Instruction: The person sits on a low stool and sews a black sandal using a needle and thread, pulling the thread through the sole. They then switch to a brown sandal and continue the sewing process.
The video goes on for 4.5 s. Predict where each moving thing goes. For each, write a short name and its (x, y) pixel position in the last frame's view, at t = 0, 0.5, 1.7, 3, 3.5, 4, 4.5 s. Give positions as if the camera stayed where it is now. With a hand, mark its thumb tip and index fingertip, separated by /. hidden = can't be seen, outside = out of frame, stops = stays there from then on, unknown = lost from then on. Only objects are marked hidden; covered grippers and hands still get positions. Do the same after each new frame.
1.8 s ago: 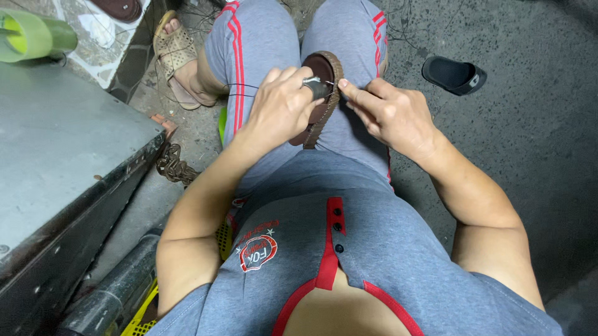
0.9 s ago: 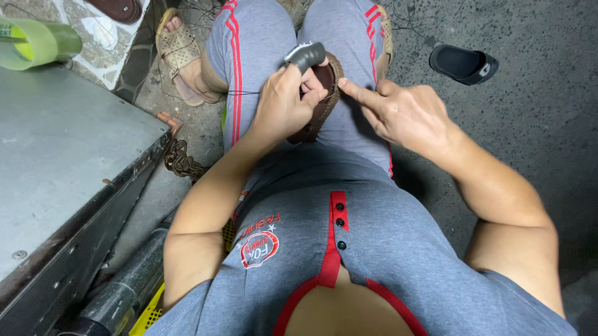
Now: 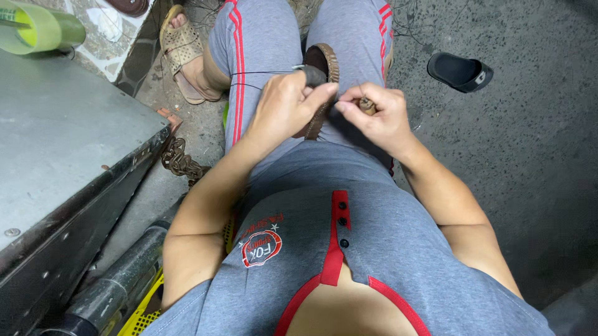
brown sandal: (320, 82) (318, 90) (313, 92) (313, 92) (313, 92) (313, 92) (326, 96)
wooden-handled sewing awl: (367, 105) (343, 97) hidden (371, 75) (413, 70) (362, 88) (369, 87)
black sewing thread: (262, 73) (256, 71) (274, 62) (346, 72) (288, 72) (288, 83) (325, 84)
left hand: (324, 89)/(317, 92) (319, 82)/(323, 86) (135, 67)/(143, 70) unknown
right hand: (339, 105)/(342, 102) (345, 110)/(340, 96) outside (346, 82)/(349, 83) (397, 77)/(388, 53) (373, 108)/(354, 80) (382, 105)/(359, 77)

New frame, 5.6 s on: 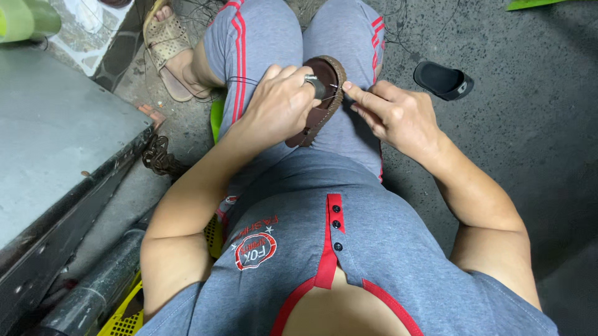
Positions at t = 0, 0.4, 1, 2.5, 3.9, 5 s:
wooden-handled sewing awl: (357, 94) (359, 94) (362, 95) (378, 107) (541, 51) (363, 83)
black sewing thread: (243, 80) (245, 89) (302, 97) (254, 87) (246, 79) (340, 49)
left hand: (320, 102)/(307, 103) (330, 93)/(333, 95) (284, 112)/(283, 113) (318, 103)/(309, 103) (317, 88)/(312, 75) outside
right hand: (358, 107)/(347, 92) (356, 104)/(343, 92) (356, 103)/(342, 89) (355, 112)/(357, 97) (563, 8)/outside (337, 92)/(346, 94)

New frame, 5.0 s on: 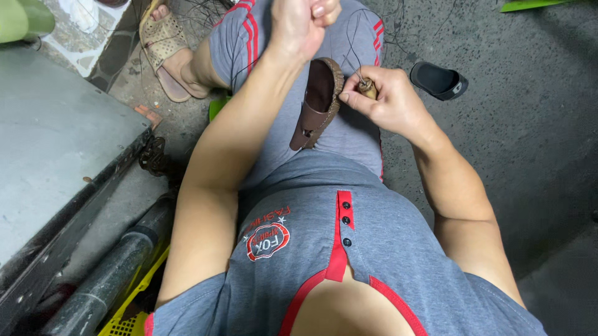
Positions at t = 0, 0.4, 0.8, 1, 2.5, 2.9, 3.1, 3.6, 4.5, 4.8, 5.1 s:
brown sandal: (318, 103) (318, 109) (339, 119) (334, 118) (315, 101) (320, 109) (320, 106) (313, 97) (319, 97) (321, 93) (327, 102)
wooden-handled sewing awl: (366, 87) (355, 81) (385, 105) (372, 106) (348, 124) (350, 125) (360, 125) (351, 113) (352, 114) (355, 114) (362, 120)
black sewing thread: (349, 56) (228, 183) (228, 183) (228, 183) (266, 86) (231, 78) (231, 78) (231, 78) (241, 106) (241, 104) (244, 101)
left hand: outside (293, 12)/(298, 10) (328, 133)/(319, 118) (328, 158)/(315, 149) (127, 45)/(117, 21) (327, 107)/(318, 88) (335, 101)/(311, 87) (331, 87)/(307, 69) (330, 109)/(331, 104) (319, 108)/(313, 105) (325, 105)/(314, 101)
right hand: (340, 95)/(349, 97) (336, 90)/(337, 59) (372, 104)/(380, 79) (356, 111)/(364, 88) (354, 136)/(345, 116) (352, 135)/(341, 115) (360, 136)/(342, 110) (356, 123)/(336, 104) (351, 115)/(338, 102) (352, 117)/(339, 101) (368, 132)/(348, 107)

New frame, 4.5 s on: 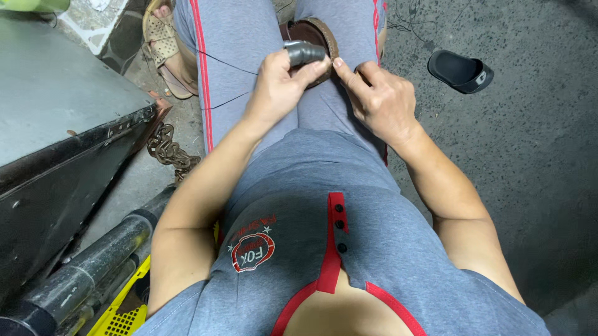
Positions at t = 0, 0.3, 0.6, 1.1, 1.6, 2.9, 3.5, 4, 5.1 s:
brown sandal: (312, 45) (317, 50) (323, 58) (313, 53) stops
wooden-handled sewing awl: (353, 76) (356, 76) (365, 85) (373, 90) (369, 85) (504, 49) (361, 75) (354, 68) (429, 72)
black sewing thread: (235, 68) (238, 73) (241, 68) (257, 65) (249, 61) (359, 62) (338, 74) (321, 72) (306, 66)
left hand: (326, 64)/(328, 60) (318, 74)/(311, 68) (324, 70)/(312, 63) (311, 86)/(313, 77) (329, 73)/(313, 84) (312, 75)/(306, 71) (327, 77)/(318, 85) outside (70, 10)/(99, 20)
right hand: (353, 79)/(337, 61) (354, 82)/(338, 61) (372, 99)/(349, 70) (349, 90)/(354, 81) (339, 88)/(348, 92) (541, 34)/(524, 32) (343, 76)/(347, 75) (327, 79)/(336, 81) (435, 63)/(428, 30)

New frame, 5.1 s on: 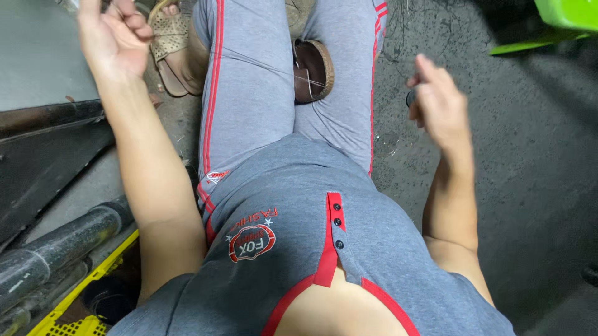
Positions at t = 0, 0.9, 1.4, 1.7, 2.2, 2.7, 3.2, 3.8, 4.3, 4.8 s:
brown sandal: (313, 71) (316, 80) (315, 80) (320, 84) (317, 69) (322, 76) (319, 70) stops
wooden-handled sewing awl: (417, 93) (356, 92) (353, 88) (351, 97) (354, 103) (358, 104) (385, 120) (379, 105) (369, 127) (341, 107)
black sewing thread: (306, 78) (237, 57) (237, 57) (237, 57) (244, 76) (250, 78) (260, 83) stops
left hand: outside/(119, 1) (335, 69)/(320, 61) (340, 69)/(330, 49) (333, 74)/(324, 58) (337, 107)/(340, 102) (321, 101)/(323, 75) (319, 99)/(318, 99) (324, 97)/(322, 96) (332, 101)/(331, 104) (320, 98)/(320, 103)
right hand: (423, 86)/(418, 59) (360, 103)/(340, 79) (359, 101)/(340, 77) (348, 106)/(341, 86) (353, 109)/(341, 96) (354, 118)/(342, 91) (361, 126)/(365, 103) (353, 105)/(354, 103) (341, 125)/(341, 123) (348, 117)/(342, 105)

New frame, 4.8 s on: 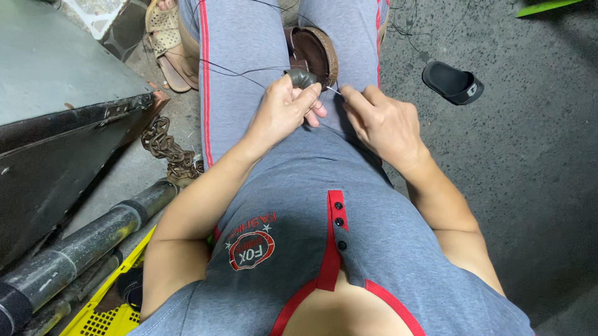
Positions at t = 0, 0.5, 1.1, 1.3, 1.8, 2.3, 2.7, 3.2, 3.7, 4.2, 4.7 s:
wooden-handled sewing awl: (342, 94) (573, 91) (363, 80) (367, 79) (516, 31) (372, 83) (371, 73) (406, 68) (357, 84) (364, 82) (360, 79)
black sewing thread: (252, 73) (332, 97) (342, 71) (317, 68) (283, 66) (240, 63) (336, 79) (248, 57) (271, 76) (309, 81) (309, 81)
left hand: (319, 87)/(320, 92) (304, 80)/(308, 63) (326, 94)/(309, 88) (257, 41)/(258, 51) (133, 24)/(132, 2) (317, 64)/(321, 80) outside (347, 78)/(344, 101) (166, 25)/(154, 28) (336, 68)/(339, 48) (343, 67)/(339, 49)
right hand: (350, 105)/(342, 93) outside (348, 82)/(351, 80) (348, 82)/(353, 82) (487, 18)/(519, 10) (347, 91)/(350, 91) (339, 81)/(343, 83) (376, 68)/(377, 69) (367, 99)/(351, 70) (368, 95)/(346, 68) (368, 94)/(344, 70)

